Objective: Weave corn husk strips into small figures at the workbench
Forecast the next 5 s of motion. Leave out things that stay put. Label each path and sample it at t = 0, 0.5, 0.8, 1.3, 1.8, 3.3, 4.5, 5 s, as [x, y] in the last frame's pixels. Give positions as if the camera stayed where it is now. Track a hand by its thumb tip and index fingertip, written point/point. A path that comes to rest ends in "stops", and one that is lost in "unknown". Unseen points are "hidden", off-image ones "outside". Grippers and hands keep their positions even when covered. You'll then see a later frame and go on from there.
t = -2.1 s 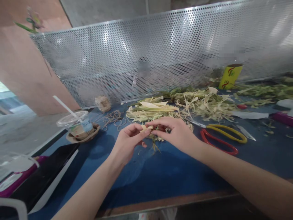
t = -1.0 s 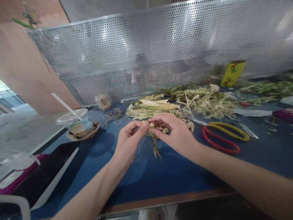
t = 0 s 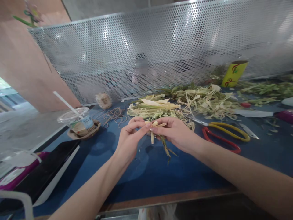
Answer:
woven corn husk figure: [157, 130] [158, 130] [159, 129] [159, 132] [134, 111] [130, 115] [152, 130] [156, 133]
left hand: [151, 125]/[149, 127] [152, 125]/[153, 126] [148, 125]/[148, 123] [152, 131]/[152, 139] [125, 109]/[126, 118] [123, 111]/[124, 121] [144, 127]/[145, 131] [149, 130]/[149, 136]
right hand: [151, 130]/[152, 128] [153, 129]/[152, 129] [155, 131]/[153, 131] [153, 134]/[151, 134] [155, 127]/[154, 128] [133, 134]/[135, 136] [147, 114]/[148, 113] [151, 123]/[151, 122]

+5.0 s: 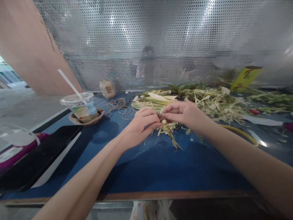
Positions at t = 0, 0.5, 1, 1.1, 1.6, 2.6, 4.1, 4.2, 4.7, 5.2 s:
woven corn husk figure: [168, 127] [166, 123] [161, 125] [161, 124] [168, 126] [168, 123] [170, 122] [170, 122] [170, 123] [171, 128]
left hand: [161, 123]/[159, 129] [157, 118]/[156, 125] [155, 120]/[154, 126] [155, 118]/[154, 126] [164, 123]/[163, 127] [162, 116]/[160, 127] [164, 117]/[160, 127] [164, 116]/[160, 127] [164, 118]/[161, 128] [166, 121]/[163, 130]
right hand: [163, 116]/[162, 115] [163, 124]/[158, 121] [156, 132]/[155, 133] [157, 130]/[155, 130] [163, 118]/[159, 115] [167, 114]/[162, 115] [169, 114]/[165, 112] [169, 114]/[165, 112] [170, 116]/[163, 115] [175, 122]/[165, 124]

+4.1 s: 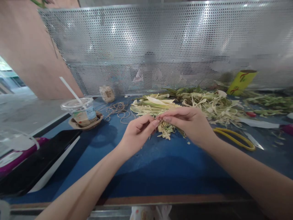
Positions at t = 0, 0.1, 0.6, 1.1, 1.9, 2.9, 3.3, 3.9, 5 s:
woven corn husk figure: [165, 126] [165, 126] [164, 128] [166, 132] [169, 137] [168, 139] [169, 140] [170, 140] [172, 140]
left hand: [159, 121]/[155, 131] [159, 121]/[156, 131] [160, 123]/[156, 132] [161, 125]/[159, 134] [165, 129]/[160, 138] [165, 128]/[164, 137] [165, 130]/[164, 139] stops
right hand: [163, 119]/[159, 117] [163, 118]/[159, 116] [164, 120]/[157, 119] [169, 126]/[160, 128] [175, 132]/[165, 134] [170, 132]/[163, 125] [172, 133]/[165, 128] [169, 133]/[159, 122] [167, 136]/[156, 125]

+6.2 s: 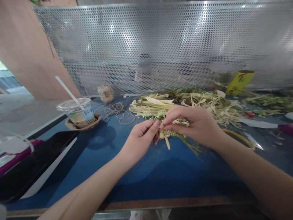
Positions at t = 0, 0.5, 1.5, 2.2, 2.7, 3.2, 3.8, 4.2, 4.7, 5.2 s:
woven corn husk figure: [168, 133] [168, 131] [172, 134] [166, 133] [165, 134] [175, 138] [175, 141] [172, 137] [171, 136] [173, 139]
left hand: [160, 123]/[158, 137] [157, 121]/[156, 135] [163, 125]/[161, 140] [161, 125]/[158, 139] [161, 125]/[159, 139] [165, 129]/[162, 143] [169, 134]/[167, 145] [167, 132]/[166, 140] [168, 135]/[168, 139] [170, 140]/[170, 143]
right hand: [167, 128]/[164, 126] [165, 123]/[164, 124] [167, 126]/[165, 115] [169, 130]/[170, 129] [171, 132]/[177, 137] [173, 125]/[172, 124] [171, 140]/[169, 130] [170, 132]/[168, 133] [170, 133]/[172, 136] [171, 136]/[168, 134]

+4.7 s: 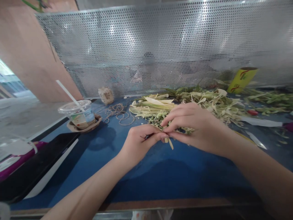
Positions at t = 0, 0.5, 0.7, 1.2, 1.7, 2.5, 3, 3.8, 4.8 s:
woven corn husk figure: [168, 137] [170, 140] [170, 139] [174, 142] [175, 149] [174, 143] [181, 154] [179, 152] [170, 127]
left hand: [165, 136]/[166, 140] [167, 141]/[168, 144] [166, 138]/[165, 141] [168, 141]/[167, 146] [170, 150]/[168, 152] [166, 143]/[165, 134] [173, 148]/[197, 145] [171, 145]/[188, 145] [156, 120]/[155, 114]
right hand: [167, 134]/[169, 137] [168, 137]/[166, 135] [168, 135]/[165, 136] [170, 135]/[170, 137] [170, 144]/[171, 144] [165, 139]/[166, 138] [165, 138]/[164, 137] [163, 135]/[165, 134] [166, 117]/[167, 120]

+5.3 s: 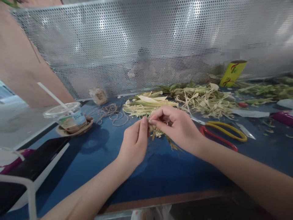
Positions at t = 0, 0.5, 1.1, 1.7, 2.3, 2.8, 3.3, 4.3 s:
woven corn husk figure: [157, 128] [159, 128] [157, 127] [157, 128] [158, 125] [155, 124] stops
left hand: [146, 118]/[147, 136] [155, 127]/[153, 126] [148, 129]/[153, 130] [150, 118]/[151, 131] [150, 118]/[148, 130] [144, 116]/[142, 130] [150, 121]/[146, 135] [146, 124]/[143, 133]
right hand: [152, 121]/[153, 125] [154, 119]/[155, 121] [158, 119]/[156, 122] [153, 119]/[153, 121] [154, 115]/[156, 118] [156, 120]/[157, 124] [159, 115]/[162, 118] [151, 124]/[149, 123]

